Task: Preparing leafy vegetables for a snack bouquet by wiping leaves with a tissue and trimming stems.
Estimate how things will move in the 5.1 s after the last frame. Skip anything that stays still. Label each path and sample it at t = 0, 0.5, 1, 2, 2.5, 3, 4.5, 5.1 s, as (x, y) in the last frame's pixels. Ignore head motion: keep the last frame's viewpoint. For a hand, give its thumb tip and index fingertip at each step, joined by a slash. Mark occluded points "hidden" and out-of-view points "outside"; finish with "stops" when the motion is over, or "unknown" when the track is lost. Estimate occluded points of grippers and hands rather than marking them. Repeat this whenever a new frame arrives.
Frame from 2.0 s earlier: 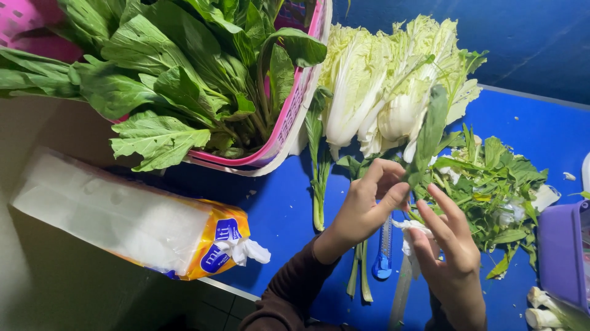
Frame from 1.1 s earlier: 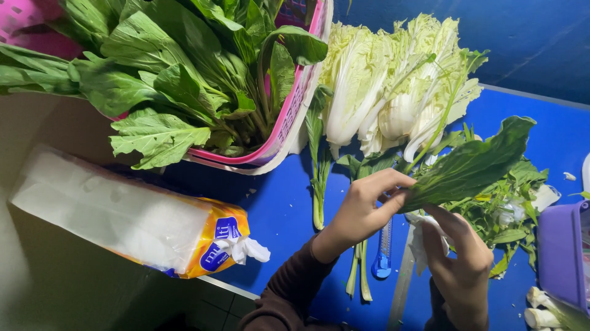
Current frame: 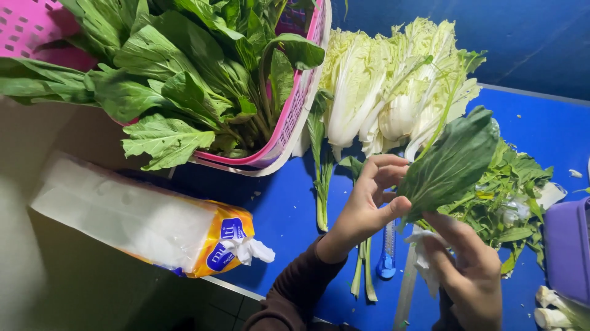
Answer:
broad dark green leaf with stalk: (442, 170) (420, 189) (407, 195) (372, 224) (367, 214) (362, 211) (369, 219) (367, 221)
crumpled white tissue: (426, 255) (398, 253) (411, 270) (429, 291) (407, 277) stops
blue utility knife: (387, 250) (387, 250) (387, 250) (387, 250) (389, 233) (400, 225) (413, 235) (409, 232)
left hand: (410, 202)/(405, 166) (419, 213)/(413, 186) (399, 186)/(391, 183) (379, 222)/(367, 201) (368, 211)/(354, 193) (361, 204)/(348, 188) (376, 219)/(359, 202) (374, 222)/(356, 210)
right hand: (428, 242)/(428, 212) (422, 238)/(427, 195) (422, 242)/(425, 195) (384, 245)/(394, 231) (389, 241)/(394, 216) (398, 245)/(397, 206) (423, 221)/(406, 197) (396, 212)/(379, 188)

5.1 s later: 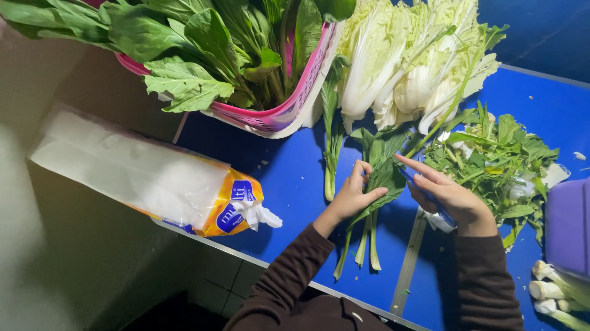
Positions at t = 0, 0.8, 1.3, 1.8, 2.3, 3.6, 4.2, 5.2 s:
broad dark green leaf with stalk: (379, 188) (375, 186) (380, 188) (381, 188) (376, 187) (370, 183) (366, 173) (372, 179)
blue utility knife: (426, 196) (460, 182) (422, 196) (421, 195) (405, 174) (476, 168) (447, 280) (404, 208)
left hand: (387, 189)/(369, 178) (381, 188)/(364, 177) (381, 190)/(366, 175) (383, 194)/(371, 177) (380, 185)/(367, 173) (374, 182)/(358, 173) (370, 173)/(351, 174) (378, 182)/(361, 176)
right hand: (412, 178)/(393, 155) (461, 160)/(466, 134) (424, 177)/(406, 153) (410, 175)/(394, 161) (407, 170)/(398, 151) (477, 167)/(485, 147) (461, 255)/(459, 237) (405, 182)/(391, 172)

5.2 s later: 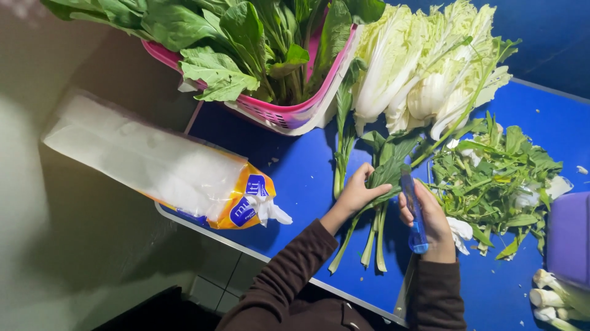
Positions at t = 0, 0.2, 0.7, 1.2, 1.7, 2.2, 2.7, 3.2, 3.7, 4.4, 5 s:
broad dark green leaf with stalk: (383, 181) (385, 179) (382, 183) (386, 184) (386, 184) (386, 182) (385, 185) (384, 187) (385, 186) (382, 183) (365, 170)
blue utility knife: (414, 211) (414, 210) (415, 210) (419, 213) (414, 211) (425, 202) (417, 213) (420, 213) (417, 214) (428, 209) (370, 215)
left hand: (389, 185)/(372, 178) (388, 177)/(377, 178) (391, 185)/(374, 175) (391, 188)/(377, 176) (392, 186)/(378, 176) (391, 185)/(379, 176) (391, 188)/(377, 178) (389, 191)/(377, 181) (389, 190)/(377, 180) (384, 185)/(370, 177) (373, 163)/(365, 156)
right hand: (416, 186)/(402, 175) (418, 183)/(404, 172) (421, 184)/(407, 174) (434, 180)/(411, 198) (422, 185)/(411, 171) (436, 185)/(438, 170) (425, 186)/(413, 168) (432, 184)/(432, 169) (424, 187)/(411, 169) (449, 187)/(439, 180) (357, 222)/(373, 196)

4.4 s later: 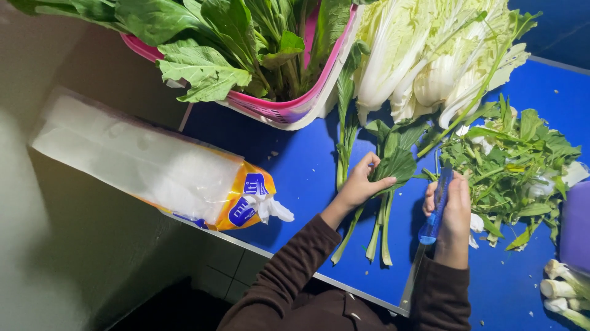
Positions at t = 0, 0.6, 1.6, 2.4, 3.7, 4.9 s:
broad dark green leaf with stalk: (388, 176) (372, 162) (451, 166) (470, 160) (396, 150) (397, 150)
crumpled white tissue: (475, 225) (475, 225) (475, 225) (475, 225) (402, 216) (399, 216)
blue utility knife: (437, 202) (376, 210) (436, 216) (445, 211) (422, 217) (421, 214)
left hand: (390, 178)/(375, 169) (378, 156)/(369, 149) (386, 171)/(384, 167) (408, 207)/(419, 192) (397, 185)/(402, 181) (399, 184)/(403, 181)
right hand: (460, 178)/(449, 170) (362, 217)/(378, 190) (432, 197)/(447, 177) (432, 190)/(468, 174) (408, 207)/(412, 206) (402, 208)/(403, 207)

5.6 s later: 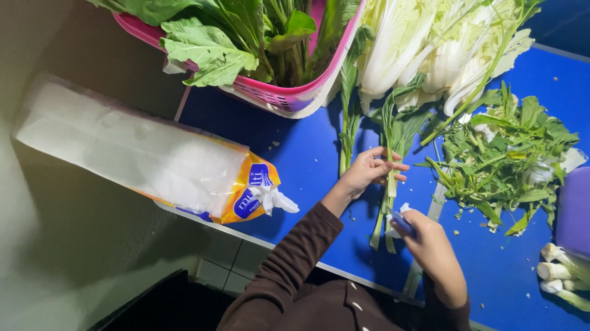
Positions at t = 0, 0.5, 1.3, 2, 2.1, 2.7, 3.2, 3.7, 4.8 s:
broad dark green leaf with stalk: (390, 133) (411, 136) (410, 143) stops
crumpled white tissue: (400, 221) (455, 213) stops
blue utility knife: (403, 224) (410, 203) (439, 193) (430, 187) (428, 184) (432, 187) (424, 192) (434, 189) (422, 196)
slender leafy green sprig: (349, 108) (349, 108) (349, 108) (349, 108) (348, 111) (360, 117) (398, 136) (405, 146) (399, 141)
left hand: (394, 162)/(399, 160) (414, 190)/(415, 185) (357, 137)/(344, 117) (366, 140)/(349, 116) (367, 156)/(354, 116) (370, 147)/(365, 122) (403, 189)/(403, 149) (402, 181)/(408, 153) (409, 184)/(405, 168)
right hand: (393, 224)/(402, 232) (399, 204)/(416, 173) (437, 176)/(446, 156) (436, 165)/(438, 150) (433, 165)/(435, 149) (437, 166)/(434, 152) (416, 179)/(415, 163) (420, 174)/(422, 177) (404, 187)/(408, 183)

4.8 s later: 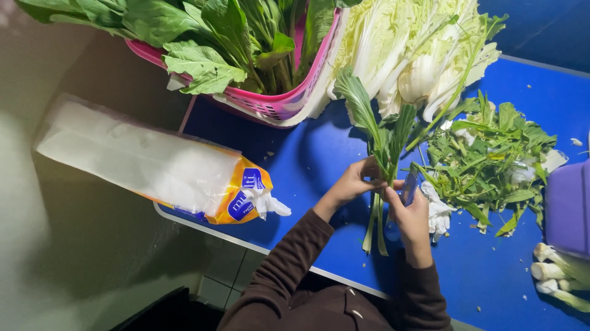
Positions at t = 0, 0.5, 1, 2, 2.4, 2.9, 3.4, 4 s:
blue utility knife: (405, 195) (410, 198) (405, 199) (418, 193) (401, 200) (440, 195) (392, 174) (387, 195)
slender leafy green sprig: (383, 147) (365, 145) (359, 143) (352, 149) (348, 145) (363, 146) (344, 144) (351, 144)
dark green leafy shoot: hidden hidden hidden (476, 160) (452, 167) (477, 137) hidden hidden
left hand: (392, 184)/(387, 170) (389, 174)/(385, 153) (387, 170)/(383, 151) (383, 174)/(381, 165) (379, 166)/(372, 160) (382, 190)/(386, 180) (371, 173)/(375, 160) (379, 175)/(382, 162)
right hand: (387, 187)/(391, 183) (402, 182)/(405, 181) (405, 178)/(402, 176) (426, 170)/(426, 168) (392, 184)/(393, 185) (431, 174)/(445, 169) (384, 166)/(392, 143) (389, 199)/(385, 180)

